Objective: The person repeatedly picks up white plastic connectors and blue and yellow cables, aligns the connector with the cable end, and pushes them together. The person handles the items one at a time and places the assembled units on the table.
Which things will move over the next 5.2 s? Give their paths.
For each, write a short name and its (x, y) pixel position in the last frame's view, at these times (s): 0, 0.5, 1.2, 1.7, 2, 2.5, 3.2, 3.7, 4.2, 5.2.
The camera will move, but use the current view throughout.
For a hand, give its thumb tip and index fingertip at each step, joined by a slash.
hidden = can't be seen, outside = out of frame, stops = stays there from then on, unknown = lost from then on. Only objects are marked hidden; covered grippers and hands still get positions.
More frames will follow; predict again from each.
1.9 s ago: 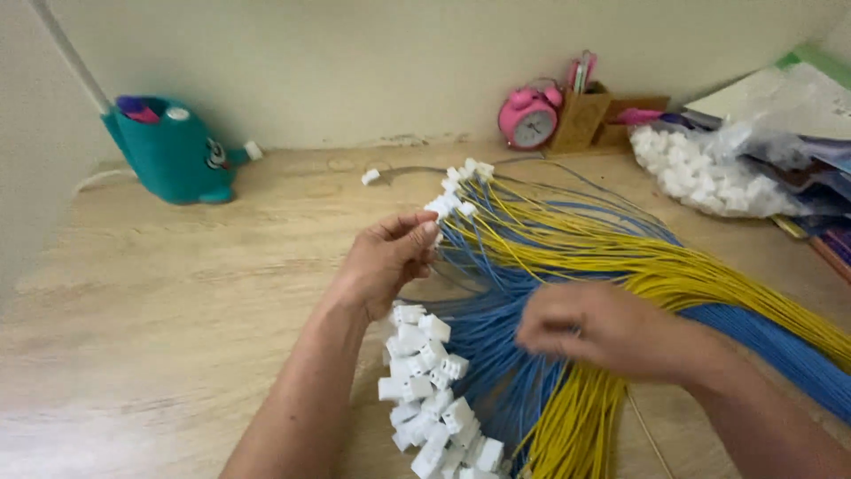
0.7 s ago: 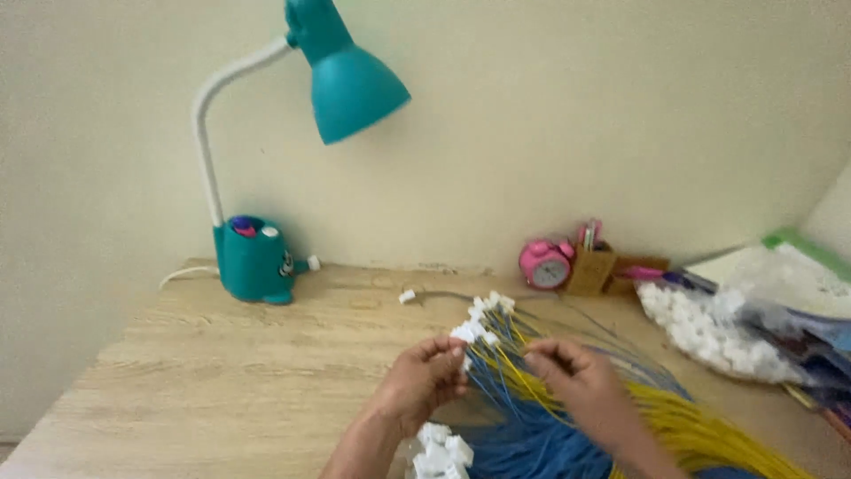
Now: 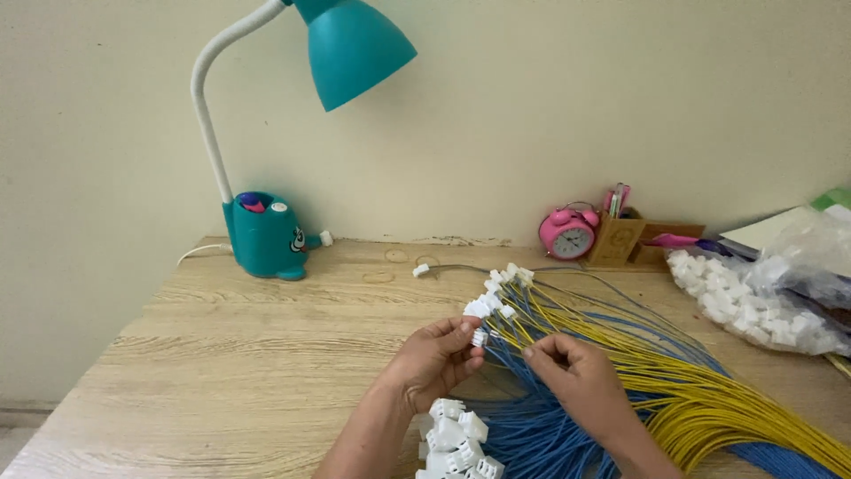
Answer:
white connector on blue cable: (479, 338) (479, 338) (480, 335) (483, 339) (483, 341) (488, 345) (491, 347) (524, 312) (517, 319) (517, 319)
yellow cable: (513, 345) (507, 348) (510, 349) (510, 348) (507, 348) (509, 353) (509, 354) (538, 323) (531, 333) hidden
white connector on blue cable: hidden hidden hidden hidden hidden hidden hidden (419, 384) (422, 384) (473, 335)
left hand: (470, 326)/(477, 324) (471, 326)/(479, 324) (473, 327)/(476, 321) (476, 335)/(476, 326) (475, 336)/(477, 327) (486, 347)/(491, 333) (491, 350)/(494, 336) (444, 334)/(446, 326) (408, 392)/(431, 379) (472, 321)/(474, 329)
right hand: (527, 351)/(528, 367) (524, 354)/(526, 363) (522, 354)/(532, 370) (520, 352)/(524, 364) (515, 354)/(516, 361) (513, 357)/(518, 363) (513, 354)/(510, 357) (541, 340)/(534, 333) (530, 345)/(530, 335) outside

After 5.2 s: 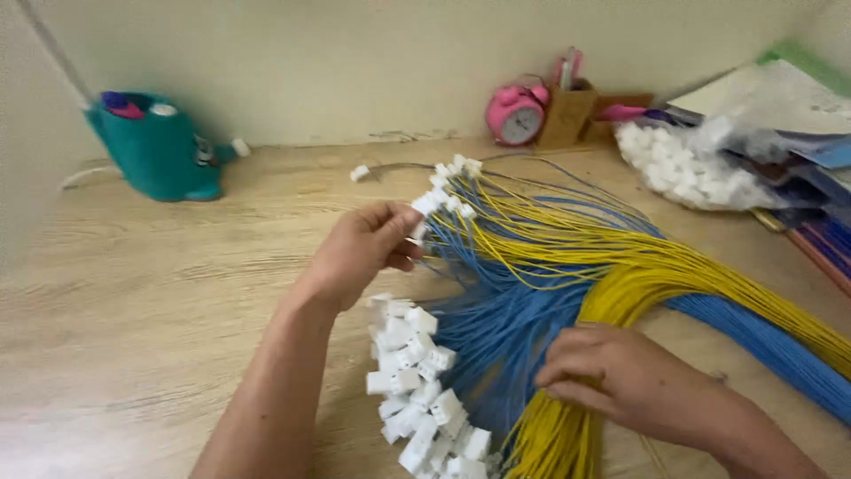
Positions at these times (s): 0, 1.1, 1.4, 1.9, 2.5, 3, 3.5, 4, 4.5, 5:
white connector on blue cable: (418, 232) (422, 216) (425, 220) (424, 221) (429, 227) (431, 228) (432, 228) (433, 229) (436, 230) (442, 233)
yellow cable: hidden hidden hidden (521, 279) (466, 227) (462, 232) stops
left hand: (416, 217)/(419, 225) (422, 214)/(429, 207) (424, 218)/(432, 212) (424, 219)/(432, 213) (421, 218)/(427, 216) (425, 218)/(434, 217) (424, 220)/(433, 217) (427, 222)/(433, 219) (429, 219)/(434, 219) (438, 224)/(438, 224)
right hand: (545, 395)/(538, 391) (522, 413)/(528, 400) (514, 448)/(512, 445) (543, 278)/(533, 283) (475, 233)/(469, 238) (468, 237)/(468, 252) (467, 241)/(467, 246) (473, 239)/(477, 241) (474, 244)/(478, 247) (467, 245)/(465, 238)

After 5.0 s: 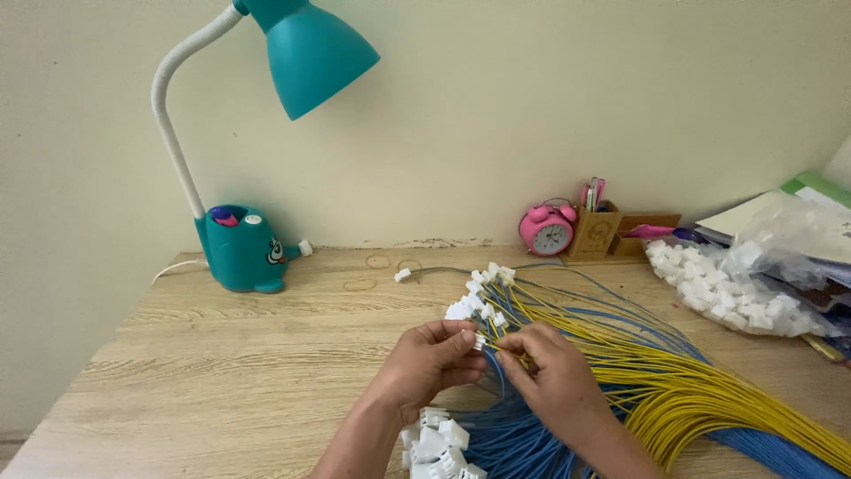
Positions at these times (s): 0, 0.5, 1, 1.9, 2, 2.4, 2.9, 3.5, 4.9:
white connector on blue cable: (477, 342) (479, 343) (477, 333) (480, 320) (480, 320) hidden hidden hidden hidden
white connector on blue cable: hidden hidden hidden hidden hidden (438, 356) (456, 336) (462, 332) (464, 342)
white connector on blue cable: hidden hidden hidden hidden hidden (426, 364) (443, 349) (433, 364) (436, 371)
left hand: (473, 334)/(474, 333) (473, 338)/(472, 336) (472, 336)/(470, 326) (452, 335)/(456, 331) (451, 336)/(456, 332) (426, 310)/(439, 312) (450, 327)/(451, 321) (456, 326)/(456, 327) (459, 338)/(465, 332)
right hand: (500, 355)/(498, 348) (501, 355)/(499, 359) (499, 351)/(497, 346) (463, 419)/(474, 421) (465, 424)/(470, 420) (478, 382)/(476, 386) (489, 370)/(485, 379) (492, 367)/(491, 378) outside

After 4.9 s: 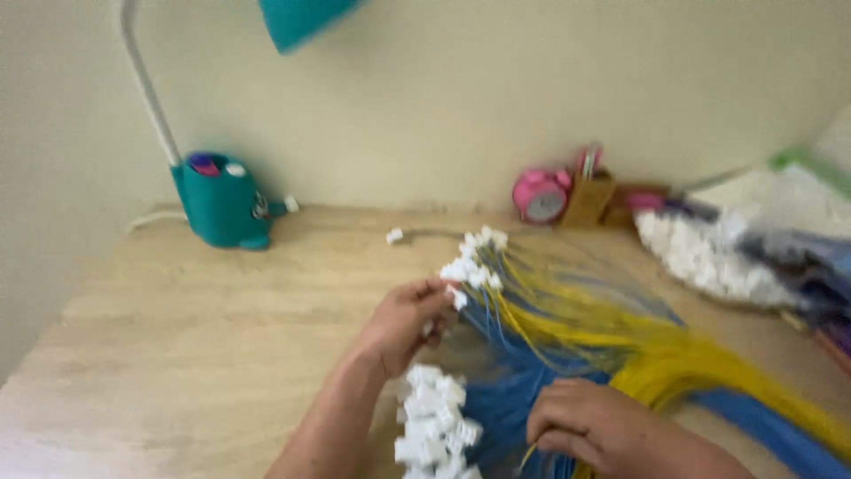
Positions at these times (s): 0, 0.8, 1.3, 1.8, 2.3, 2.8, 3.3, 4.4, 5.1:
white connector on blue cable: (457, 299) (458, 297) (456, 299) (459, 300) (463, 301) (468, 306) (467, 306) (492, 261) hidden
yellow cable: (532, 450) (504, 307) (491, 317) (488, 316) (491, 320) (484, 320) (482, 316) (511, 271) hidden
white connector on blue cable: (428, 327) (426, 326) (425, 326) (425, 326) (426, 329) (430, 334) (429, 333) (437, 309) (452, 305)
left hand: (453, 296)/(459, 290) (452, 292)/(456, 288) (449, 296)/(456, 290) (452, 296)/(455, 291) (457, 293)/(459, 293) (461, 300)/(462, 298) (461, 298)/(460, 297) (438, 315)/(438, 276) (457, 289)/(454, 283)
right hand: (533, 441)/(536, 445) (514, 311)/(509, 325) (498, 329)/(494, 330) (499, 323)/(498, 333) (503, 328)/(501, 335) (493, 329)/(491, 331) (491, 325)/(488, 319) (522, 276)/(516, 280) (543, 395)/(539, 397)

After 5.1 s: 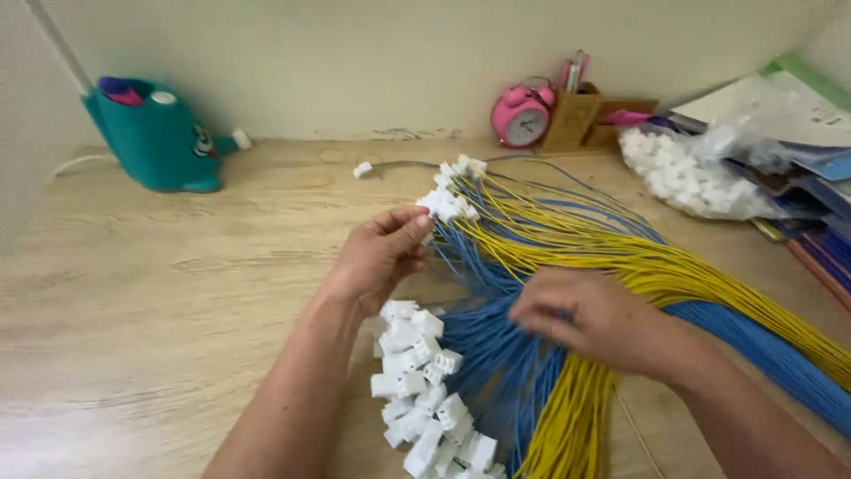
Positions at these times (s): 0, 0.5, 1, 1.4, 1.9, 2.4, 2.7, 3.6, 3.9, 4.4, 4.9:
yellow cable: hidden hidden hidden (594, 312) (473, 229) (468, 241) (465, 243) (464, 248) (465, 249) stops
left hand: (431, 220)/(428, 215) (433, 223)/(430, 215) (435, 224)/(434, 216) (434, 226)/(434, 219) (420, 218)/(417, 219) (417, 217)/(415, 217) (416, 223)/(422, 220) (423, 216)/(432, 235) stops
right hand: (525, 322)/(521, 325) (543, 401)/(545, 396) (552, 412)/(558, 415) (561, 326)/(557, 332) (481, 233)/(477, 232) (480, 244)/(483, 263) (479, 248)/(486, 263) (479, 256)/(485, 263) (482, 257)/(487, 262) (477, 255)/(479, 261) (470, 257)/(476, 264)

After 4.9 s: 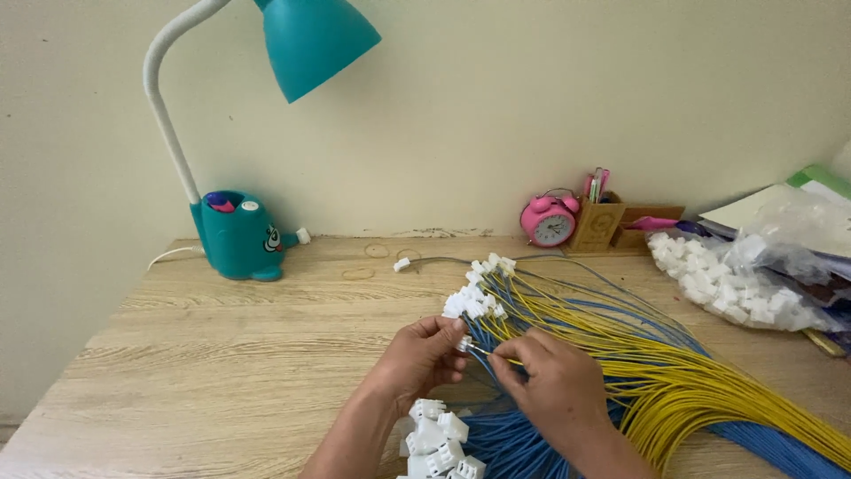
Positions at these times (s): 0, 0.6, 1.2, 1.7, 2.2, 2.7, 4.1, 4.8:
white connector on blue cable: (463, 343) (462, 340) (468, 339) (465, 338) (468, 340) (473, 346) (496, 282) (472, 316)
yellow cable: (489, 354) (487, 352) (493, 352) (499, 343) (494, 351) (492, 353) (514, 292) hidden
left hand: (463, 324)/(462, 334) (459, 319)/(457, 328) (465, 334)/(470, 327) (458, 336)/(465, 326) (463, 337)/(470, 330) (470, 343)/(475, 336) (439, 322)/(444, 312) (436, 326)/(440, 318)
right hand: (496, 356)/(503, 364) (491, 357)/(492, 359) (499, 352)/(504, 364) (506, 345)/(508, 354) (501, 352)/(504, 360) (492, 355)/(496, 358) (516, 289)/(519, 300) (472, 405)/(467, 398)

